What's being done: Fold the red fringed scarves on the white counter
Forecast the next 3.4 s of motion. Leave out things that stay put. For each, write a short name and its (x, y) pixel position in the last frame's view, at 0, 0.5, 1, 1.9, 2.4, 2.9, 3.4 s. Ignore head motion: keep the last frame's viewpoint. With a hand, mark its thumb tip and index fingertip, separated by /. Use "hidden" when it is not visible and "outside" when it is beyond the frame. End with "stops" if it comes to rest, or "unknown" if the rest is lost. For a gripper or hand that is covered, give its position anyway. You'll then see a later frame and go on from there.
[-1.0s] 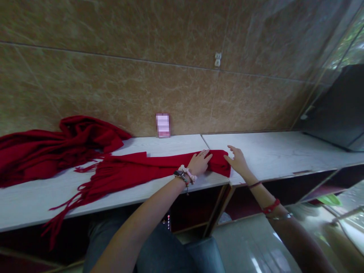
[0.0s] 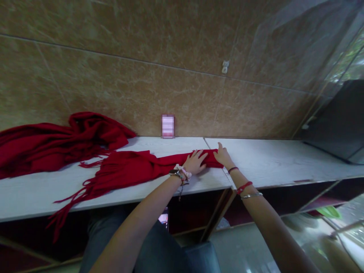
left hand: (205, 165)/(208, 154) (206, 165)/(211, 155) (213, 164)/(213, 154) (199, 166)/(201, 157) (173, 162)/(172, 155) (136, 170)/(141, 161) (101, 166)/(95, 159)
right hand: (216, 152)/(219, 143) (221, 153)/(219, 142) (220, 150)/(221, 146) (210, 149)/(207, 143) (202, 152)/(199, 147) (190, 161)/(186, 157) (149, 168)/(145, 159)

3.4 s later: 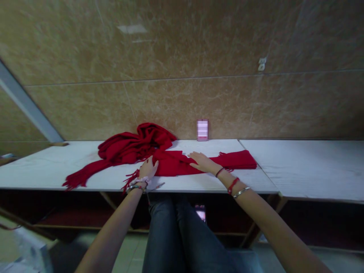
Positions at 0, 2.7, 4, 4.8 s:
red fringed scarf: (187, 164) (178, 167) (177, 172) (180, 170)
left hand: (158, 161)/(153, 156) (128, 160)/(126, 151) (161, 177)/(165, 171) (162, 176)/(172, 172)
right hand: (191, 165)/(188, 157) (197, 165)/(188, 163) (203, 170)/(193, 166) (208, 173)/(199, 170)

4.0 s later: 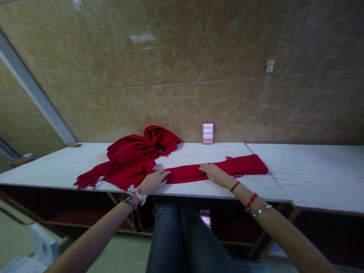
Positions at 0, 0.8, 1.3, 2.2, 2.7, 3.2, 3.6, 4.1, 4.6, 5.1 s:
left hand: (166, 178)/(170, 172) (168, 178)/(178, 174) (169, 181)/(179, 175) (188, 173)/(192, 169) (195, 177)/(196, 168) (194, 176)/(195, 166) unknown
right hand: (208, 173)/(198, 169) (214, 176)/(205, 173) (216, 178)/(206, 176) (216, 177)/(205, 175) (212, 181)/(206, 173) (204, 173)/(203, 164) (217, 171)/(215, 163) (201, 174)/(199, 166) (244, 163)/(239, 157) (211, 167)/(208, 159)

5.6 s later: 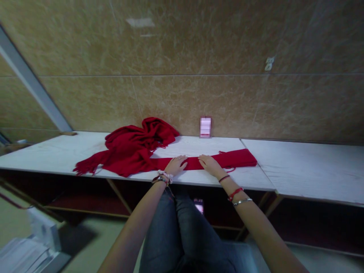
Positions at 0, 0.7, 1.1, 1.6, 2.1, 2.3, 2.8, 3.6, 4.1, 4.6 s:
left hand: (186, 163)/(188, 158) (177, 160)/(177, 157) (180, 160)/(180, 155) (185, 164)/(187, 157) (182, 161)/(182, 155) (187, 164)/(189, 158) (185, 163)/(187, 157) (177, 161)/(174, 157) (185, 163)/(187, 159) (187, 160)/(189, 157)
right hand: (199, 161)/(196, 159) (195, 168)/(190, 163) (197, 166)/(193, 160) (193, 165)/(190, 159) (198, 162)/(194, 156) (198, 164)/(195, 159) (198, 164)/(194, 159) (208, 162)/(207, 157) (194, 168)/(191, 162) (196, 164)/(191, 165)

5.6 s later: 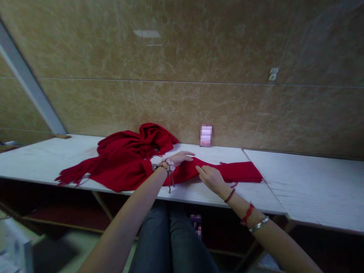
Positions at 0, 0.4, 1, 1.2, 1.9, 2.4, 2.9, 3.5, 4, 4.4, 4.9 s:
red fringed scarf: (182, 171) (188, 167) (173, 175) stops
left hand: (194, 161)/(196, 156) (205, 151)/(208, 144) (238, 179)/(239, 164) (213, 175)/(222, 168) (225, 178)/(227, 162) (222, 167)/(229, 161) (224, 169)/(239, 166) (226, 176)/(237, 167) (236, 178)/(237, 164) (222, 168)/(228, 164) (227, 166)/(227, 166)
right hand: (201, 173)/(195, 168) (213, 165)/(206, 157) (259, 175)/(252, 168) (259, 171)/(252, 164) (261, 163)/(252, 159) (262, 165)/(254, 161) (265, 175)/(256, 169) (266, 173)/(255, 166) (251, 162)/(247, 156) (250, 162)/(243, 158) (253, 171)/(240, 164)

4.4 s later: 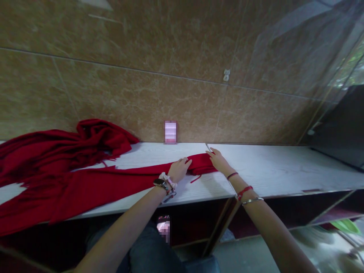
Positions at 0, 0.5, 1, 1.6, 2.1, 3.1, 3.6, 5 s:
red fringed scarf: (125, 183) (124, 182) (124, 184) (125, 183) (125, 183) (122, 183) (124, 183) (134, 174)
left hand: (185, 166)/(191, 161) (188, 163)/(190, 163) (185, 167)/(194, 162) (202, 165)/(203, 159) (196, 163)/(197, 157) (192, 166)/(193, 159) (184, 174)/(185, 164) (109, 181)/(107, 165)
right hand: (210, 157)/(204, 153) (212, 164)/(202, 160) (212, 168)/(204, 164) (207, 160)/(203, 156) (211, 159)/(206, 154) (216, 158)/(209, 151) (206, 162)/(201, 158) (185, 168)/(178, 164)

